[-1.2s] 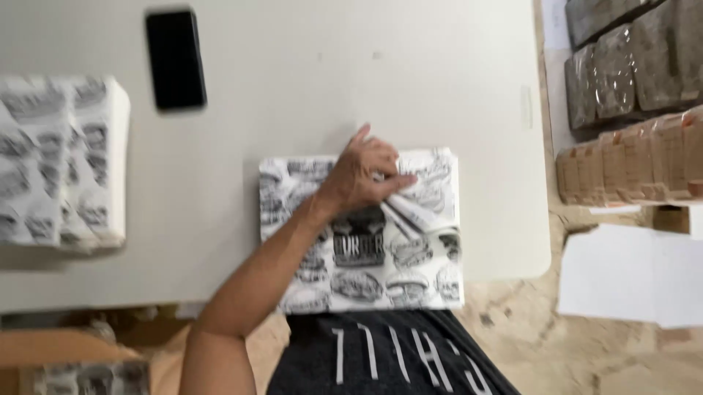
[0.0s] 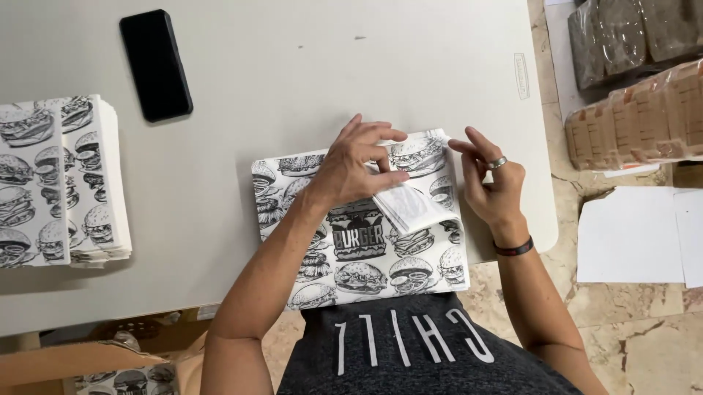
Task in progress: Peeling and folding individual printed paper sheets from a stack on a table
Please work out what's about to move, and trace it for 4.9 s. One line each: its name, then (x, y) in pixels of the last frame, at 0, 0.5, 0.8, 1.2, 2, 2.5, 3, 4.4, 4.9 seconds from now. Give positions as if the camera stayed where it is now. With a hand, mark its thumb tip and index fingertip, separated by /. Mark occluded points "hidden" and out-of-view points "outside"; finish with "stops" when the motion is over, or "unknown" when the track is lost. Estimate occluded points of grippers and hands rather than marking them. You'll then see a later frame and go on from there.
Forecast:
left hand: (408, 178)/(387, 176) (407, 180)/(407, 132) (404, 178)/(402, 153) (410, 163)/(385, 178) (409, 168)/(381, 175) (409, 172)/(394, 164) (403, 170)/(398, 167) (400, 185)/(401, 171) (404, 190)/(394, 178)
right hand: (467, 155)/(467, 128) (457, 163)/(450, 135) (472, 154)/(475, 130) (450, 160)/(446, 135) (449, 159)/(445, 134) (467, 154)/(465, 132) (462, 156)/(457, 134) stops

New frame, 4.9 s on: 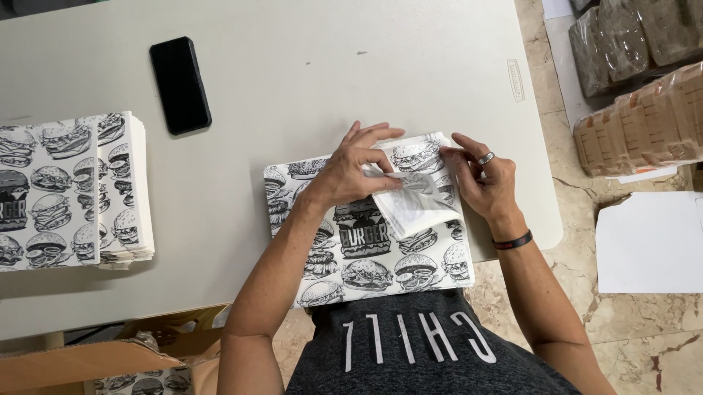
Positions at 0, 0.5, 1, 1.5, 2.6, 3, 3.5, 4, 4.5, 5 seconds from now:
left hand: (405, 187)/(395, 176) (402, 187)/(391, 176) (401, 188)/(391, 178) (406, 185)/(402, 181) (400, 194)/(418, 173) (410, 191)/(421, 178) (406, 196)/(429, 180) (408, 168)/(408, 131) (234, 81)/(185, 51) (238, 82)/(195, 54)
right hand: (457, 156)/(450, 137) (464, 155)/(467, 129) (442, 169)/(459, 132) (436, 168)/(457, 136) (437, 163)/(456, 129) (431, 167)/(451, 134) (441, 159)/(455, 131) (448, 197)/(446, 140) (435, 182)/(451, 145) (436, 182)/(452, 145)

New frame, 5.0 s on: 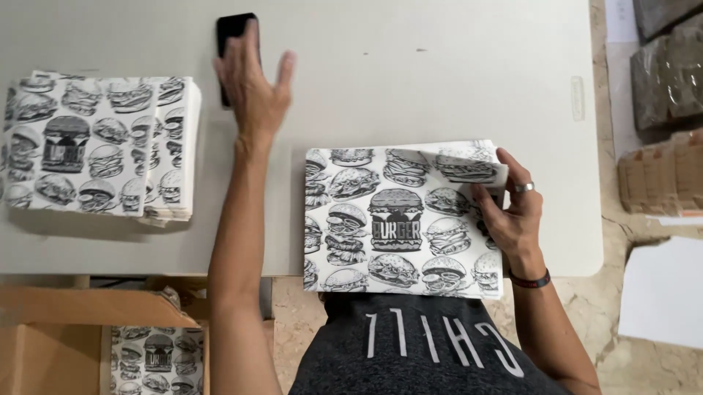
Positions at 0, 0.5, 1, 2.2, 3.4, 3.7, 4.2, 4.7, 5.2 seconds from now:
left hand: (297, 61)/(262, 28) (443, 144)/(445, 142) (444, 152)/(430, 172) (448, 180)/(448, 147) (449, 176)/(434, 167) (449, 161)/(426, 181) (449, 172)/(426, 174) (453, 167)/(426, 176) (452, 171)/(435, 156)
right hand: (476, 188)/(500, 153) (476, 190)/(497, 155) (537, 183)/(516, 145) (543, 184)/(539, 144) (531, 192)/(517, 148) (525, 177)/(515, 141) (531, 190)/(518, 146) (520, 175)/(507, 143) (537, 179)/(520, 144)

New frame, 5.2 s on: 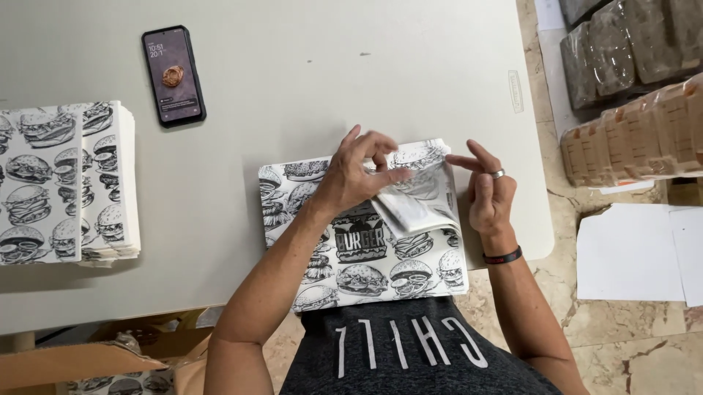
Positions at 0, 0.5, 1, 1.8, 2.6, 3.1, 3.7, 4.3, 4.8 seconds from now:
left hand: (408, 176)/(390, 162) (407, 173)/(381, 183) (405, 169)/(381, 182) (408, 168)/(388, 180) (407, 166)/(383, 183) (408, 165)/(391, 170) (405, 168)/(381, 182) (407, 170)/(386, 183) (404, 161)/(390, 178)
right hand: (488, 176)/(469, 144) (469, 183)/(454, 146) (471, 171)/(458, 144) (481, 172)/(464, 143) (476, 175)/(459, 144) (486, 174)/(469, 143) (489, 180)/(473, 145) (438, 181)/(457, 142) (466, 167)/(474, 137)

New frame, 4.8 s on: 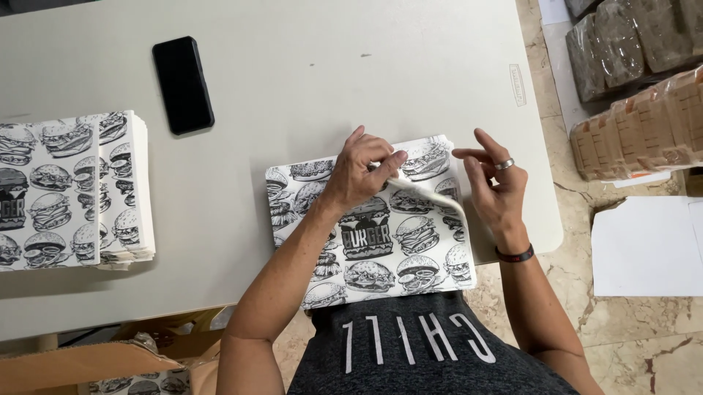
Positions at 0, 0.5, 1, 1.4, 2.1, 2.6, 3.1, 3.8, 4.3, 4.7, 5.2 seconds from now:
right hand: (469, 162)/(475, 132) (449, 171)/(444, 144) (461, 161)/(457, 138) (475, 156)/(477, 133) (456, 166)/(454, 141) (459, 160)/(455, 138) (468, 156)/(466, 135) (467, 157)/(463, 136) (472, 158)/(471, 136) (456, 162)/(451, 138) (467, 164)/(463, 144)

